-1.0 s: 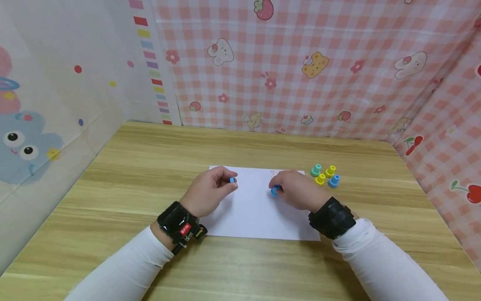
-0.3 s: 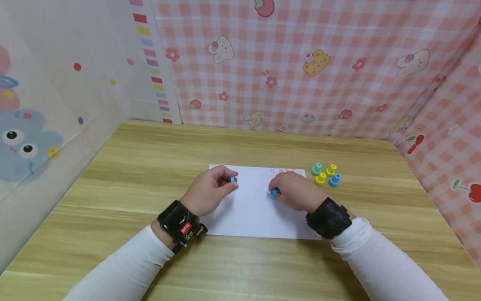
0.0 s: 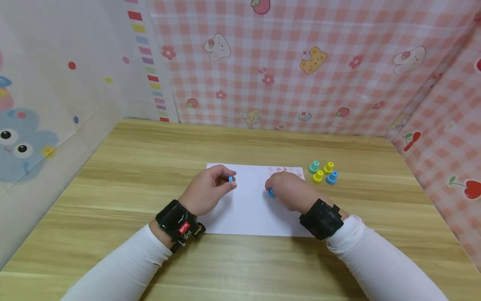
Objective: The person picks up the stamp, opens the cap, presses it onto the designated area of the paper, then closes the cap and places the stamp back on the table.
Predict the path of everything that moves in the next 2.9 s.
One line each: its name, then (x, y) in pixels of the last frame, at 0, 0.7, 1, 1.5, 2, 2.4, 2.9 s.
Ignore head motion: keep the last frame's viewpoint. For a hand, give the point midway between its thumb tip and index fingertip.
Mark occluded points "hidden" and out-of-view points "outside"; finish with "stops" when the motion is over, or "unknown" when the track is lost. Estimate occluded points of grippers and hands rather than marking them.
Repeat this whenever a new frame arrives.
small blue stamp: (271, 193) (278, 173) (266, 181) (258, 192) (256, 196) (284, 177) (328, 185)
small blue stamp cap: (232, 179) (232, 180) (240, 182) (248, 191) (248, 195) (279, 179) (326, 189)
left hand: (235, 179) (236, 180) (243, 182) (252, 191) (253, 195) (242, 178) (215, 178)
right hand: (269, 193) (273, 173) (262, 182) (255, 191) (252, 195) (279, 179) (322, 183)

